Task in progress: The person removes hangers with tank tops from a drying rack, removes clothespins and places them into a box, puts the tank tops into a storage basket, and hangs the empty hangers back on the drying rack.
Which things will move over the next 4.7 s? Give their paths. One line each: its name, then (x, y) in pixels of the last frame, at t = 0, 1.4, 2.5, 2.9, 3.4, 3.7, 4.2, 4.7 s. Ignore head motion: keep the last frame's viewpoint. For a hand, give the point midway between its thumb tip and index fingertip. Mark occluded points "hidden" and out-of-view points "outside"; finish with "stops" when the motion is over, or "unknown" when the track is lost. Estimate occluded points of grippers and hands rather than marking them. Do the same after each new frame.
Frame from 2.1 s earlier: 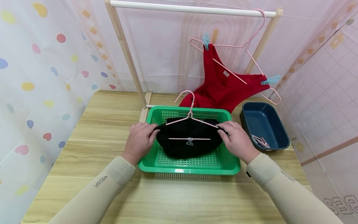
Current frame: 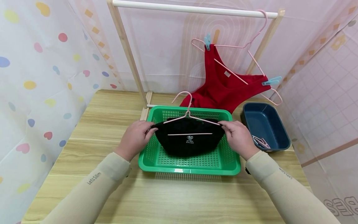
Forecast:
pink wire hanger: (188, 122) (184, 118) (179, 117) (178, 116) stops
left hand: (149, 128) (146, 126) (141, 124) (139, 124) stops
right hand: (212, 125) (221, 120) stops

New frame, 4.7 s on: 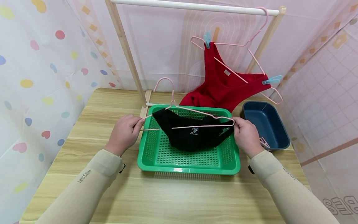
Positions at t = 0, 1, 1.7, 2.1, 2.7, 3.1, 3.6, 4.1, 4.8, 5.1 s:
black tank top: (193, 132) (192, 134) (191, 135) (190, 137) stops
pink wire hanger: (175, 114) (176, 115) (180, 117) (184, 118) (188, 120) (188, 122) (187, 123) (188, 123) (189, 123) (191, 121)
left hand: (136, 123) (137, 124) (140, 126) (145, 123) (149, 123) (150, 123) (154, 124) (152, 123) stops
right hand: (223, 121) (222, 122) (214, 124) (213, 125) (214, 128) (214, 132) (213, 133) (213, 133) (214, 133) (216, 132)

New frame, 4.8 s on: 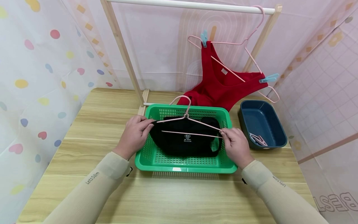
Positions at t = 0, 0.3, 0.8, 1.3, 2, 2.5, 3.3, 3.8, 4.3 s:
pink wire hanger: (186, 122) (188, 120) (191, 120) (196, 119) (202, 118) (206, 118) (211, 117) (215, 114) (217, 108)
right hand: (211, 132) (213, 131) (216, 130) (221, 130) (228, 129) (232, 130) (238, 128) (242, 128) (242, 125)

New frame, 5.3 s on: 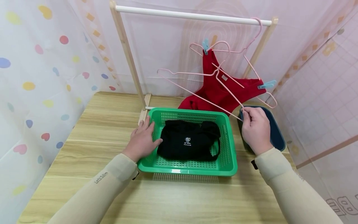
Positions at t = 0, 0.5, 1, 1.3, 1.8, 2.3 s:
pink wire hanger: (213, 82) (204, 63) (194, 51) (192, 47) (184, 45) (175, 46)
right hand: (234, 110) (228, 93) (221, 82) (216, 80) (209, 78) (201, 79)

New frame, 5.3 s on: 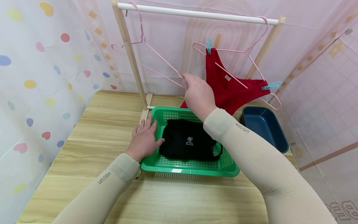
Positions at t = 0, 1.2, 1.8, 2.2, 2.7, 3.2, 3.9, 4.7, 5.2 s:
right hand: (173, 84) (198, 100) (210, 108) (214, 114) (215, 126) (215, 131) stops

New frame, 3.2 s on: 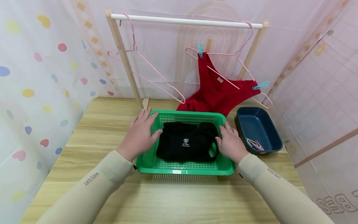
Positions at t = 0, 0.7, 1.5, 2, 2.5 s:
left hand: (152, 121) (164, 91) (178, 68) (179, 63) (180, 60)

